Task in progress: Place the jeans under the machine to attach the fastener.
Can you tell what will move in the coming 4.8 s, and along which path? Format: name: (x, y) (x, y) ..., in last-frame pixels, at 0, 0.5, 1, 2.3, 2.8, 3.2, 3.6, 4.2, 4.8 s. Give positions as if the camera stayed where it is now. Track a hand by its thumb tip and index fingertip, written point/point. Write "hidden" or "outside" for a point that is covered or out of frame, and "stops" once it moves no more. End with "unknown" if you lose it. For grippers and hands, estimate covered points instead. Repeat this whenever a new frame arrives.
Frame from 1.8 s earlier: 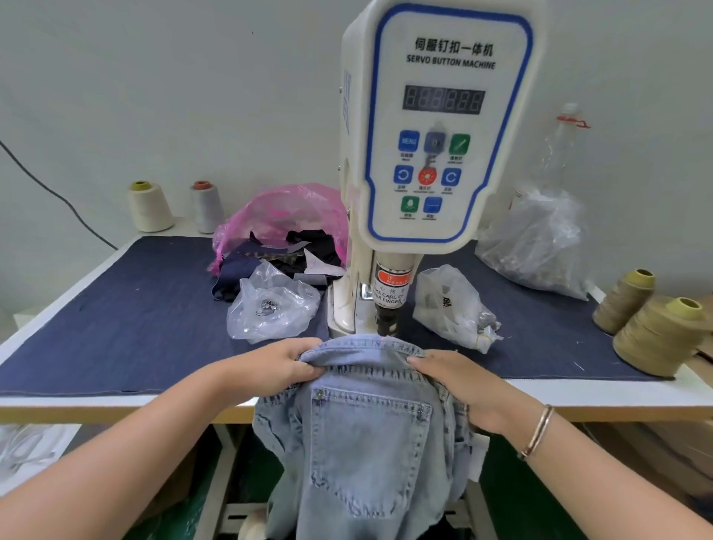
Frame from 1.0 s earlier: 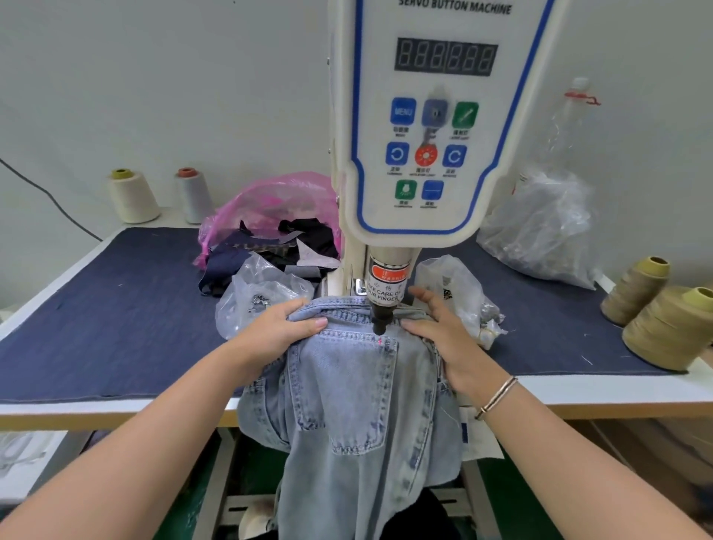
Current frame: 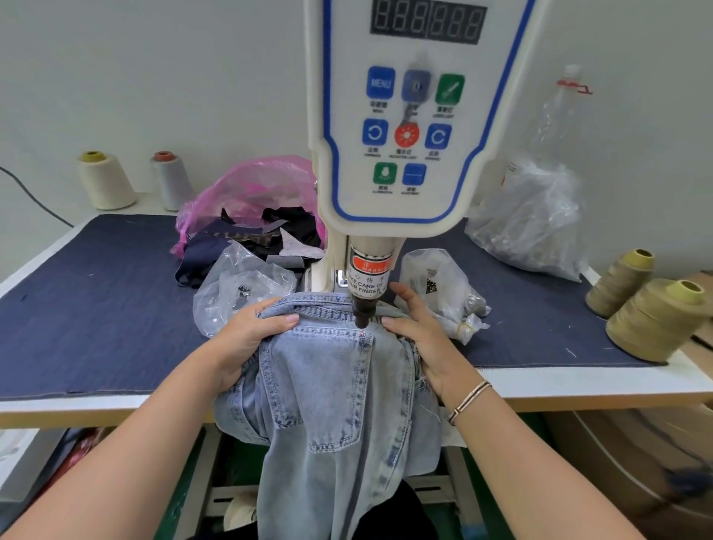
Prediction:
light blue denim jeans: (331, 403) (338, 412) (337, 442) (328, 450) (328, 452) (327, 453) (311, 460) (303, 449) (304, 449)
left hand: (301, 317)/(311, 306) (317, 335)/(326, 315) (335, 363)/(283, 369) (315, 340)/(278, 363) (315, 341)/(277, 368) (317, 339)/(279, 365) (318, 338)/(286, 366) (297, 348)/(287, 360) (293, 337)/(301, 345)
right hand: (381, 324)/(384, 287) (398, 305)/(378, 294) (397, 315)/(398, 334) (439, 286)/(437, 302) (361, 327)/(370, 334) (365, 331)/(359, 333) (343, 351)/(327, 345) (261, 290)/(252, 288) (255, 288)/(249, 284)

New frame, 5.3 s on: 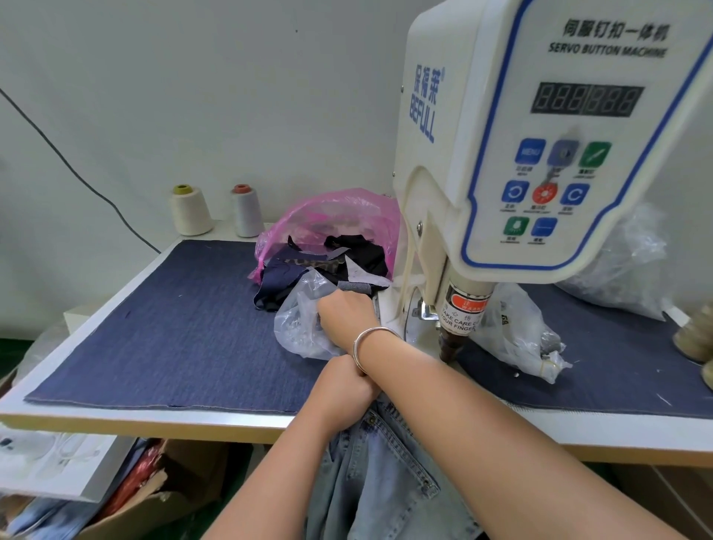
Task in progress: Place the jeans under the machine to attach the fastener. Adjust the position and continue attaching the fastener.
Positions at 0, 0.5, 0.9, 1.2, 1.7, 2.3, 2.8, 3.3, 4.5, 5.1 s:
light blue denim jeans: (384, 479) (387, 479) (385, 482) (386, 483) (389, 482) (403, 481) (400, 485) (394, 484) (434, 482) (423, 472)
small metal rivet stud: hidden hidden hidden (320, 323) (326, 321) (445, 369) (441, 368) (440, 373) hidden hidden
left hand: (371, 380)/(361, 390) (383, 384)/(374, 399) (386, 386)/(370, 402) (384, 387)/(362, 401) (382, 370)/(384, 378) (384, 373)/(359, 389) (384, 371)/(358, 387) (386, 364)/(358, 384) (418, 385)/(412, 408) (406, 366)/(400, 388)
right hand: (340, 323)/(329, 318) (324, 304)/(329, 306) (325, 316)/(321, 320) (326, 319)/(320, 318) (334, 329)/(320, 321) (443, 366)/(448, 334) (444, 369)/(448, 334) (457, 422)/(444, 419) (449, 378)/(446, 389) (465, 391)/(471, 368)

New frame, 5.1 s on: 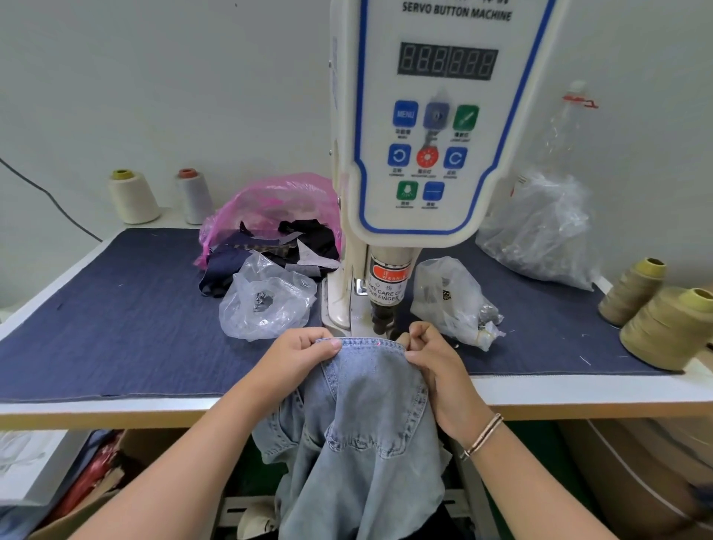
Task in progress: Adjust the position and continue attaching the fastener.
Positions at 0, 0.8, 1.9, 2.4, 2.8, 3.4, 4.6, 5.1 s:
light blue denim jeans: (359, 440) (377, 448) (365, 423) (363, 425) (364, 426) (363, 425) (330, 450) (330, 451)
left hand: (343, 341)/(338, 363) (310, 418)/(301, 393) (328, 347)/(320, 354) (327, 345)/(321, 353) (327, 345)/(323, 353) (327, 344)/(320, 354) (311, 363)/(311, 375) (309, 363)/(310, 375)
right hand: (401, 362)/(407, 340) (463, 372)/(472, 355) (450, 299)/(442, 302) (448, 297)/(442, 299) (445, 303)/(438, 303) (443, 296)/(443, 307) (382, 332)/(366, 342) (384, 347)/(363, 341)

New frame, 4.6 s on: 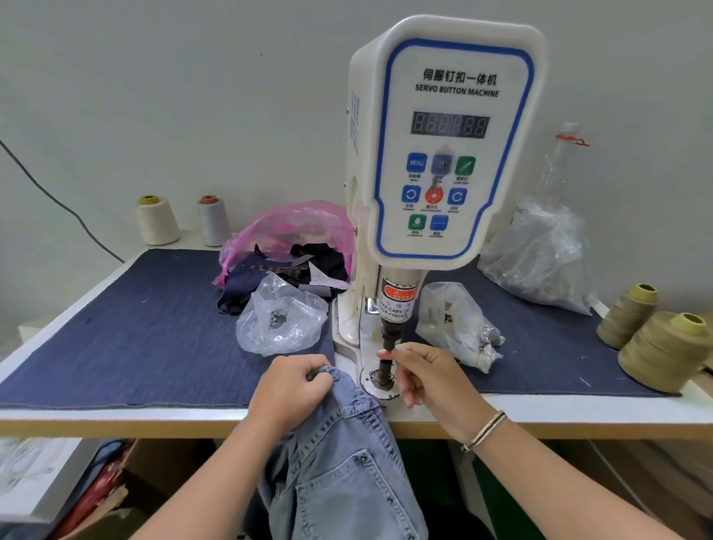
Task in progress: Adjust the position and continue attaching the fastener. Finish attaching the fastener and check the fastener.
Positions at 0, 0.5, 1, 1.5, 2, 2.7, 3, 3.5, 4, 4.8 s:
light blue denim jeans: (340, 462) (340, 464) (343, 463) (339, 478) (325, 470) stops
left hand: (323, 378)/(322, 389) (320, 377)/(321, 389) (322, 377)/(318, 384) (324, 377)/(320, 391) (317, 383)/(298, 393) stops
right hand: (390, 348)/(375, 358) (391, 364)/(373, 356) (384, 373)/(368, 358) (284, 309)/(281, 314) (295, 309)/(288, 301) (292, 311)/(287, 302) (283, 310)/(285, 313) (283, 321)/(278, 324) (279, 314)/(276, 315) (282, 315)/(285, 316)

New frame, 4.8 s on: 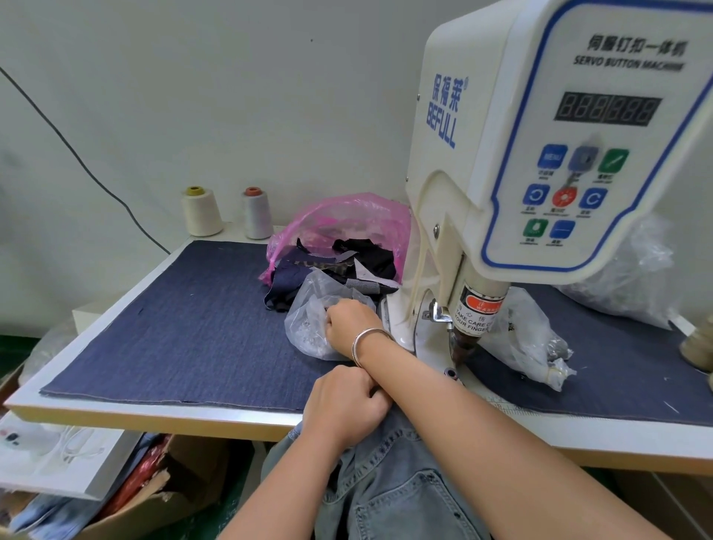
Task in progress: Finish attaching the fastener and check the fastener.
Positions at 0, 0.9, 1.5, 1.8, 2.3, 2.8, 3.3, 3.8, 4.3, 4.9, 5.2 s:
light blue denim jeans: (390, 484) (400, 482) (401, 482) (410, 496) (466, 492) (481, 499) (432, 475) (430, 454) (418, 454) (421, 456) (427, 460)
left hand: (380, 392)/(351, 403) (375, 390)/(361, 395) (380, 388)/(376, 398) (417, 392)/(414, 390) (449, 414)/(462, 367) (458, 445)/(460, 429) (418, 401)/(414, 386) (409, 346)/(405, 367) (395, 351)/(393, 358) (403, 353)/(395, 360) (420, 354)/(427, 368)
right hand: (331, 315)/(332, 315) (462, 380)/(459, 382) (463, 375)/(450, 368) (421, 429)/(417, 393) (496, 407)/(496, 404) (526, 427)/(544, 407) (476, 386)/(456, 394) (459, 360)/(440, 355) (466, 369)/(447, 342) (465, 371)/(455, 348) (474, 381)/(448, 364)

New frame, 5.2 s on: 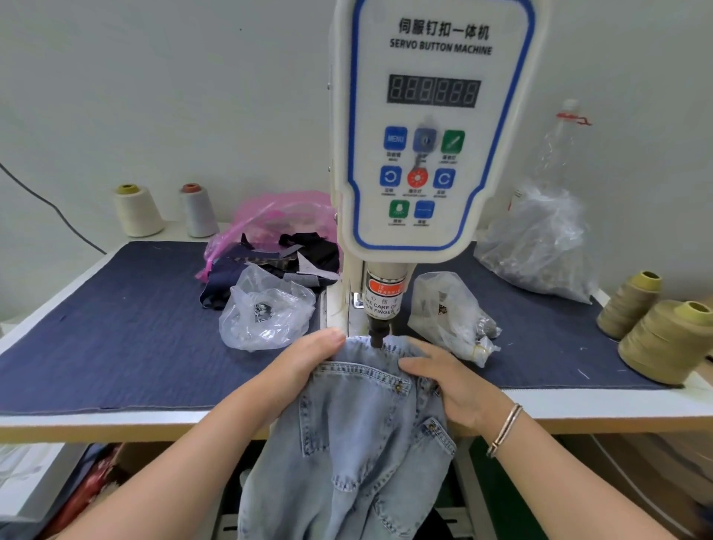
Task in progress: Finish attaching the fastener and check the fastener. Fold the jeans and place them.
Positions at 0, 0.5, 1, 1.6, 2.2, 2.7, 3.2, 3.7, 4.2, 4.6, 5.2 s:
light blue denim jeans: (351, 443) (343, 464) (336, 465) (338, 467) (336, 470) (335, 473) (337, 472) (328, 478) (332, 465) stops
small metal rivet cap: hidden hidden hidden hidden hidden (394, 335) (381, 344) hidden hidden hidden hidden
left hand: (349, 341)/(355, 355) (338, 392)/(329, 394) (341, 366)/(310, 380) (337, 362)/(310, 380) (337, 361)/(307, 380) (337, 361)/(308, 380) (336, 362)/(309, 382) (334, 364)/(314, 387) (331, 365)/(336, 372) (326, 375)/(319, 391) (327, 373)/(325, 387)
right hand: (393, 363)/(373, 349) (427, 334)/(430, 347) (441, 323)/(451, 313) (438, 321)/(444, 317) (441, 316)/(444, 314) (394, 336)/(396, 341) (381, 346)/(374, 357) (343, 363)/(329, 356) (284, 307)/(279, 319) (275, 313)/(261, 316) (267, 314)/(266, 319)

